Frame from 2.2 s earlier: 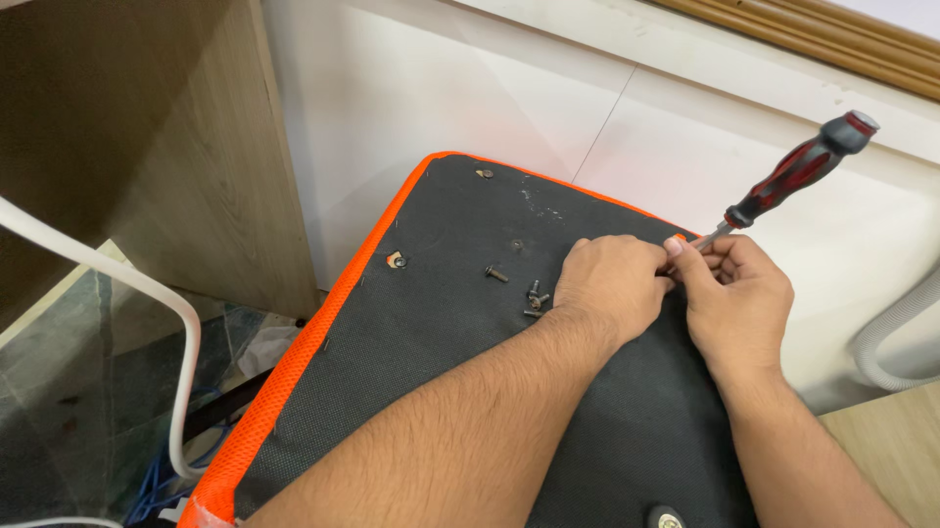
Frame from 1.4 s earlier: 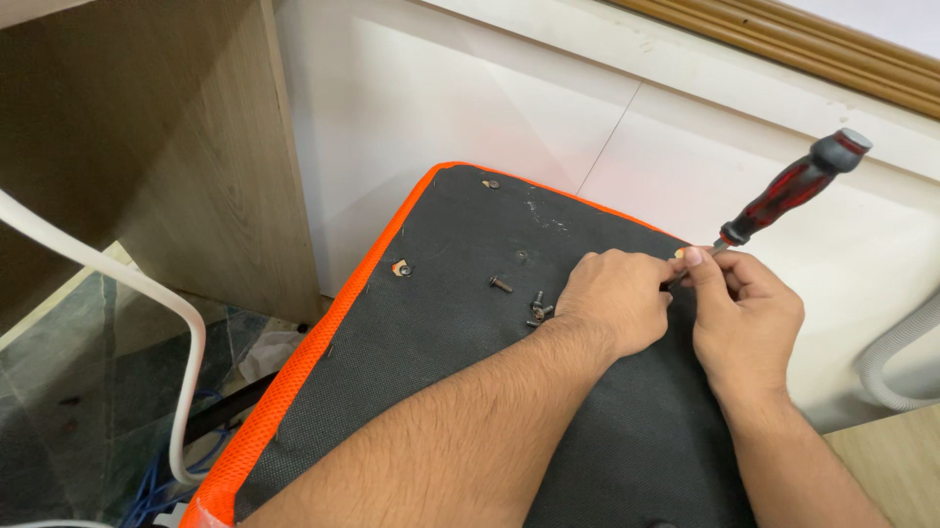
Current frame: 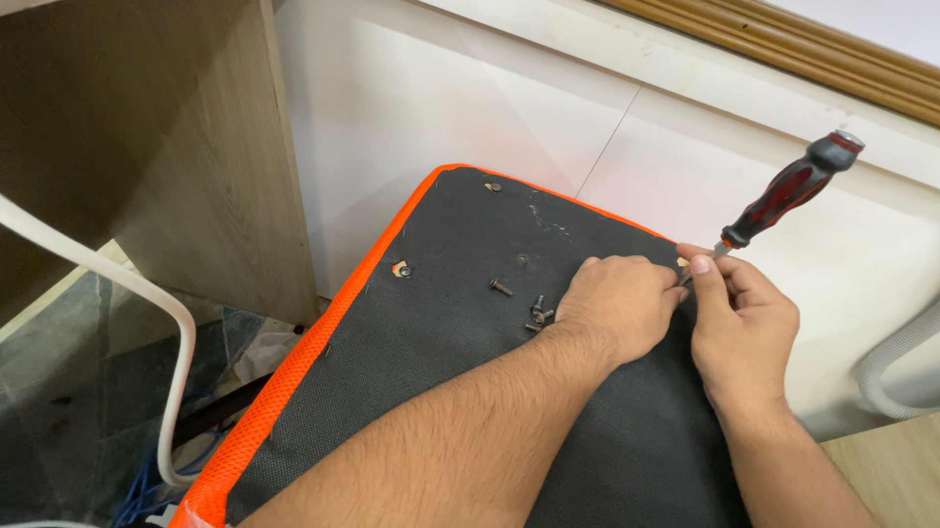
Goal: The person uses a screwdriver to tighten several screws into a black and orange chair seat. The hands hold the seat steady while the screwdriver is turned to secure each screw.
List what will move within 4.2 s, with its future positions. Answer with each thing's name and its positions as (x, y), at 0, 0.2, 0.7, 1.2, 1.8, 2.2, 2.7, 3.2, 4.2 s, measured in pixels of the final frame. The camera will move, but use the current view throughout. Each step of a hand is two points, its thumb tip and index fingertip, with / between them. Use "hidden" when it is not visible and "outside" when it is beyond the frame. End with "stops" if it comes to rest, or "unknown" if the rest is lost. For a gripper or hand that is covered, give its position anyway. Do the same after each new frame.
red and black screwdriver: (761, 214) (761, 221) (781, 228) (771, 230) (767, 226) (764, 228) (753, 218) (755, 229) (754, 219)
right hand: (696, 259)/(686, 259) (690, 254)/(695, 266) (709, 256)/(691, 259) (694, 258)/(699, 275) (691, 264)/(689, 272) (689, 265)/(690, 278) (694, 265)/(680, 263) (690, 266)/(691, 279) (697, 265)/(685, 257)

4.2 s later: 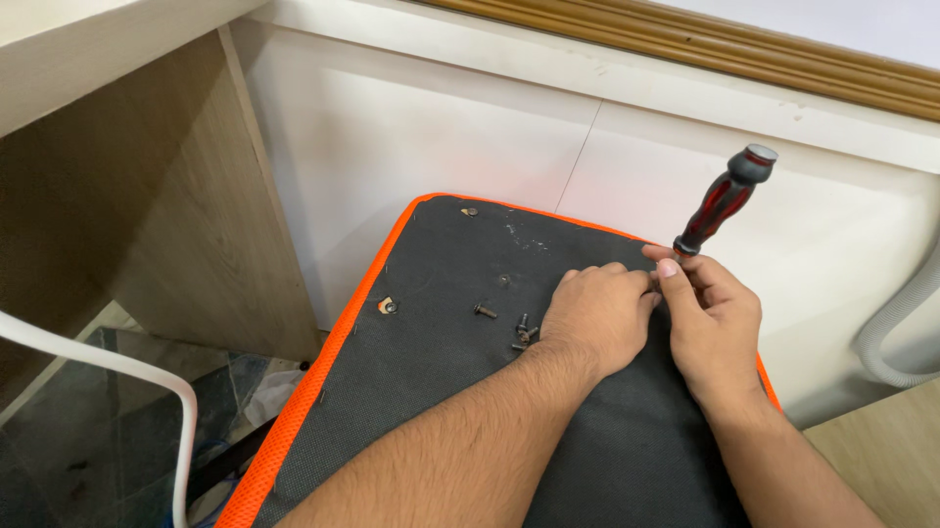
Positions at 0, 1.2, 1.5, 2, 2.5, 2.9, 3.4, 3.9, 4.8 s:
red and black screwdriver: (709, 216) (723, 226) (724, 226) (707, 220) (706, 223) (700, 223) (723, 232) (714, 228) (704, 226)
left hand: (657, 295)/(644, 297) (655, 294)/(639, 303) (655, 293)/(640, 298) (654, 292)/(639, 299) (653, 293)/(641, 297) (653, 292)/(638, 295) (645, 310)/(631, 300) (638, 313)/(627, 305) (638, 318)/(629, 306)
right hand: (663, 263)/(651, 257) (660, 262)/(661, 271) (662, 263)/(664, 276) (660, 265)/(651, 263) (655, 265)/(661, 273) (652, 266)/(648, 275) (653, 270)/(657, 277) (683, 227)/(673, 228) (677, 250)/(661, 228)

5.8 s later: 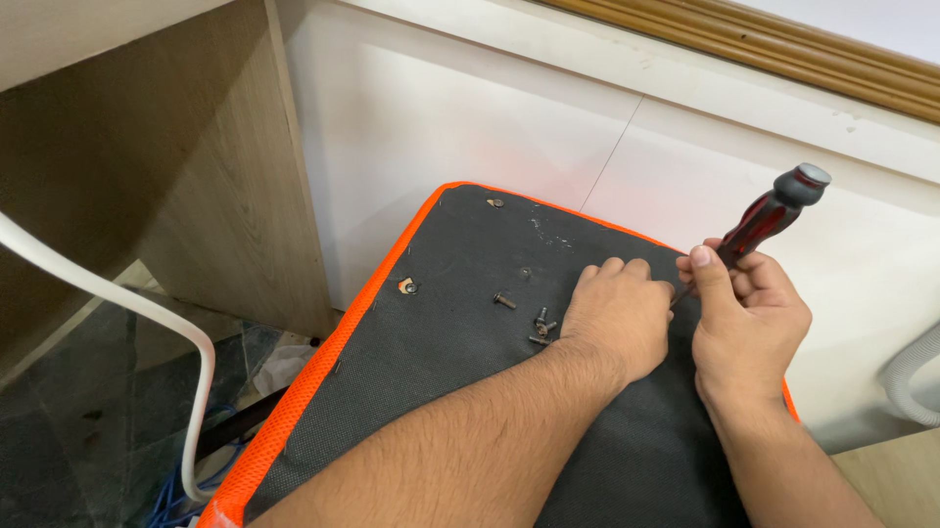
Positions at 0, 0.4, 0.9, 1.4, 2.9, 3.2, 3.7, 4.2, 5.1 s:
red and black screwdriver: (748, 235) (770, 247) (769, 246) (755, 221) (749, 230) (756, 234) (747, 235) (748, 233) (756, 236)
left hand: (668, 322)/(658, 308) (660, 328)/(657, 314) (684, 308)/(676, 305) (686, 317)/(688, 274) (683, 300)/(674, 292) (684, 305)/(675, 297) (677, 309)/(669, 298) (673, 306)/(673, 302) (673, 308)/(673, 306)
right hand: (701, 253)/(707, 248) (734, 260)/(731, 242) (733, 244)/(726, 238) (838, 136)/(774, 196) (808, 133)/(776, 179) (825, 146)/(797, 188) (804, 148)/(778, 193) (849, 125)/(755, 167) (814, 148)/(763, 181)

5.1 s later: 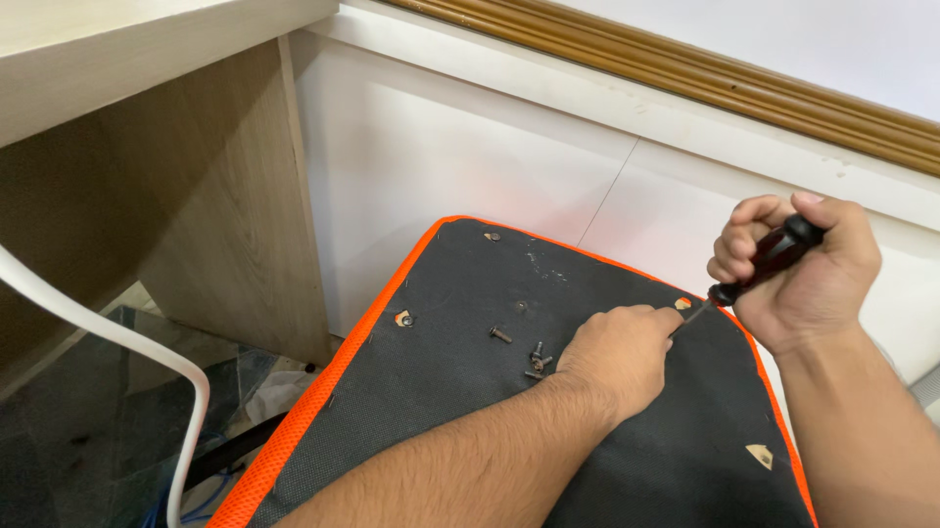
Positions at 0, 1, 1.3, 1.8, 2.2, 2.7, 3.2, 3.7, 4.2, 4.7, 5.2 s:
red and black screwdriver: (746, 274) (719, 273) (729, 274) (739, 271) (739, 271) (725, 271) (732, 280) (747, 274) (741, 279) (733, 271) (739, 268)
left hand: (667, 342)/(667, 339) (654, 344)/(660, 334) (666, 346)/(661, 333) (643, 359)/(661, 330) (664, 347)/(665, 327) (660, 352)/(659, 328) (641, 348)/(658, 327) (661, 346)/(657, 337) (656, 349)/(659, 332) (657, 345)/(653, 335) (649, 343)/(655, 328)
right hand: (799, 193)/(751, 222) (759, 194)/(733, 208) (787, 188)/(775, 227) (789, 178)/(780, 223) (825, 170)/(778, 221) (786, 174)/(753, 221) (807, 195)/(772, 236) (817, 196)/(759, 194) (806, 203)/(787, 231) (786, 174)/(772, 220) (830, 188)/(765, 217)

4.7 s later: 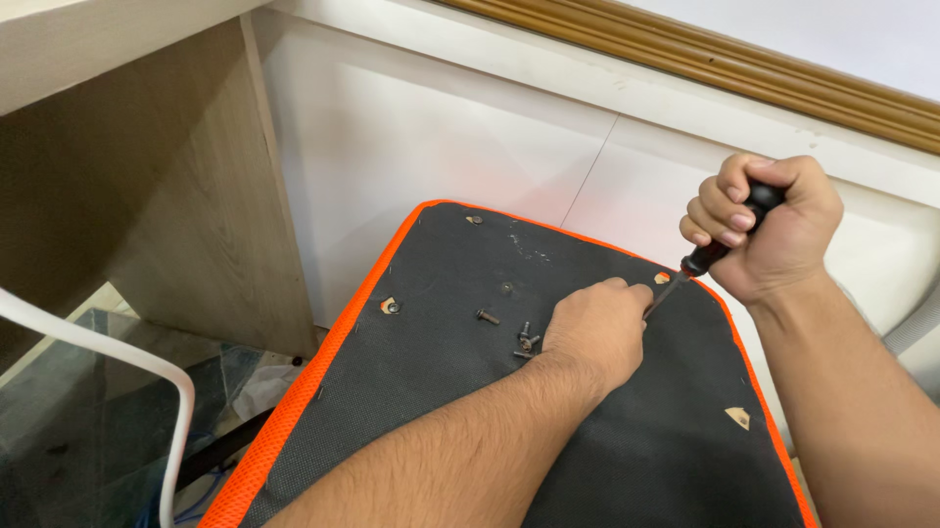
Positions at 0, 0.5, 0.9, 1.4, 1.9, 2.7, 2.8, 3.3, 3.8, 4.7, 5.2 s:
red and black screwdriver: (714, 248) (720, 246) (723, 248) (720, 245) (719, 246) (706, 236) (708, 237) (700, 239) (701, 241) (754, 261) (749, 265)
left hand: (642, 324)/(637, 315) (633, 323)/(639, 308) (650, 316)/(645, 312) (655, 312)/(642, 309) (665, 310)/(652, 310) (673, 300)/(656, 296) (672, 302)/(654, 297) (672, 310)/(649, 308) (662, 312)/(647, 310) (651, 328)/(649, 307) (645, 333)/(645, 311)
right hand: (764, 150)/(751, 195) (806, 162)/(744, 194) (796, 165)/(739, 207) (803, 158)/(744, 212) (804, 150)/(740, 187) (809, 179)/(699, 230) (813, 180)/(691, 215) (738, 213)/(698, 215) (668, 264)/(696, 241) (668, 285)/(659, 274) (671, 289)/(665, 266)

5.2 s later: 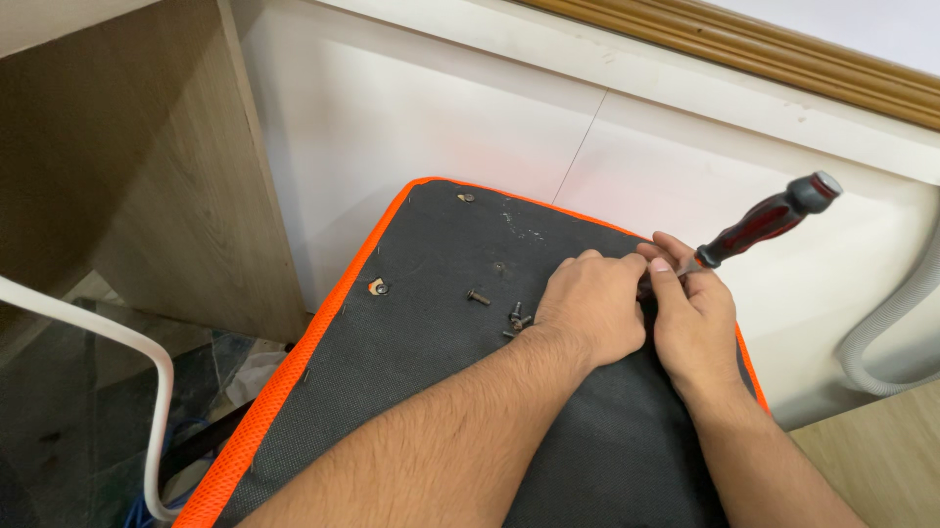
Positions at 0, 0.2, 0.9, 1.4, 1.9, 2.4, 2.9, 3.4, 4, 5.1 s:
red and black screwdriver: (737, 239) (750, 254) (768, 278) (769, 272) (761, 274) (761, 261) (741, 228) (723, 225) (726, 222) (789, 147)
left hand: (635, 309)/(634, 287) (643, 310)/(635, 280) (639, 325)/(642, 288) (627, 339)/(646, 308) (652, 379)/(650, 335) (658, 382)/(657, 340) (657, 382)/(651, 343) (657, 375)/(651, 327) (661, 374)/(651, 331) (683, 217)/(662, 200)
right hand: (661, 265)/(654, 242) (667, 255)/(659, 233) (691, 256)/(667, 250) (704, 262)/(678, 256) (705, 258)/(699, 251) (700, 258)/(689, 258) (737, 247)/(704, 261) (716, 236)/(684, 254) (730, 237)/(688, 246) (826, 139)/(761, 141)

